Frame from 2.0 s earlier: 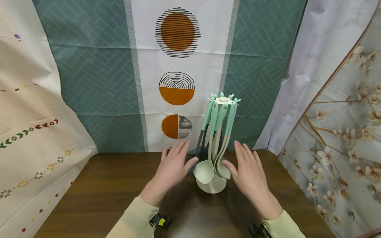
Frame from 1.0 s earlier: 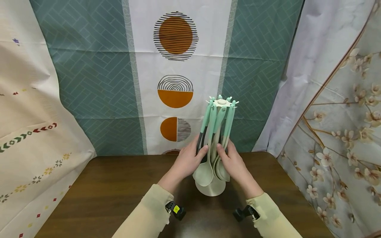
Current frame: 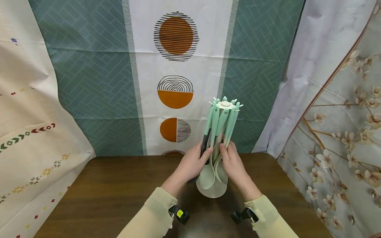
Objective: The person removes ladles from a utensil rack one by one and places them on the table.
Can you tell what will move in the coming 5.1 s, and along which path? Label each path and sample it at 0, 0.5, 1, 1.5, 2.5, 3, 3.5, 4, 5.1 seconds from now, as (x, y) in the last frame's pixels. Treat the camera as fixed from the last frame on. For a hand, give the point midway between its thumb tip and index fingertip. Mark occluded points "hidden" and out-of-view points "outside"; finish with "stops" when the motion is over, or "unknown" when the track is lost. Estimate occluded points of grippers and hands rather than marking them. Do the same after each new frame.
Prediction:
cream utensil rack with hooks: (219, 147) (224, 150) (231, 154) stops
dark gray ladle with mint handle: (204, 143) (209, 147) (215, 151) (215, 150) (215, 150) (215, 150) (215, 150) (215, 150) (211, 151)
cream ladle with mint handle: (212, 147) (218, 151) (224, 154) stops
left hand: (210, 144) (216, 149) (222, 153) (214, 151) (211, 155) (210, 156) (211, 159) (213, 162) (208, 163)
right hand: (221, 139) (226, 143) (233, 147) (239, 145) (245, 121) (231, 118) (230, 117) (235, 114) (237, 114)

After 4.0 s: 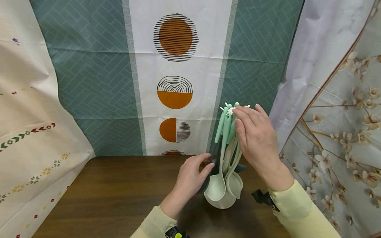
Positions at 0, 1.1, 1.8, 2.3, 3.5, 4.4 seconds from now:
dark gray ladle with mint handle: (214, 151) (210, 151) (205, 149) (197, 153) (174, 165) (150, 173)
left hand: (211, 162) (207, 163) (203, 163) (196, 166) (172, 177) (147, 185)

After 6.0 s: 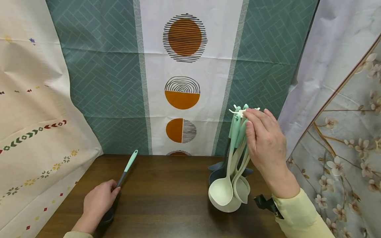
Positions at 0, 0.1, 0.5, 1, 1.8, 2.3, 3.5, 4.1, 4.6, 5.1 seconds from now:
dark gray ladle with mint handle: (121, 179) (119, 180) (111, 182) (102, 185) (98, 186) (97, 186) (96, 191) stops
left hand: (116, 190) (114, 191) (104, 194) (95, 196) (91, 198) (91, 199) (119, 174) (136, 173) (145, 172) (161, 171)

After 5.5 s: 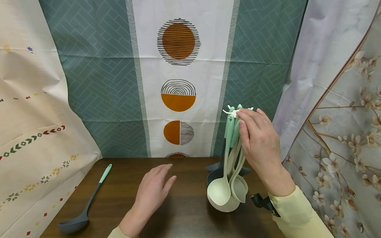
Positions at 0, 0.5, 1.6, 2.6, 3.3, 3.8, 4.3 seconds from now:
cream ladle with mint handle: (226, 161) (226, 161) (226, 161) (226, 162) (223, 164) (220, 164) (218, 164)
left hand: (172, 172) (188, 173) (220, 173) (226, 175) (223, 179) (220, 179) (218, 178)

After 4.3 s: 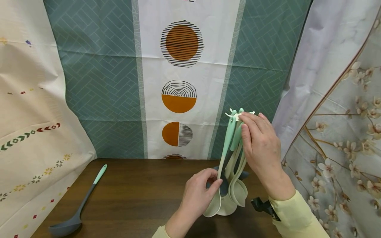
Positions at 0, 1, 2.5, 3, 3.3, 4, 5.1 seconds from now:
cream ladle with mint handle: (221, 167) (216, 164) (194, 164) (186, 165) (181, 165) (165, 167) (149, 175)
left hand: (219, 181) (214, 177) (192, 178) (184, 178) (179, 178) (163, 180) (146, 185)

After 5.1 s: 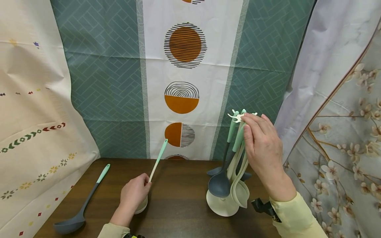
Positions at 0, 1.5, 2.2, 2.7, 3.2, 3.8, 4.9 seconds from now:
cream ladle with mint handle: (152, 175) (134, 180) (124, 184) (118, 186) (114, 188) (110, 189) (108, 191)
left hand: (148, 185) (130, 188) (119, 192) (113, 194) (109, 196) (105, 196) (103, 198)

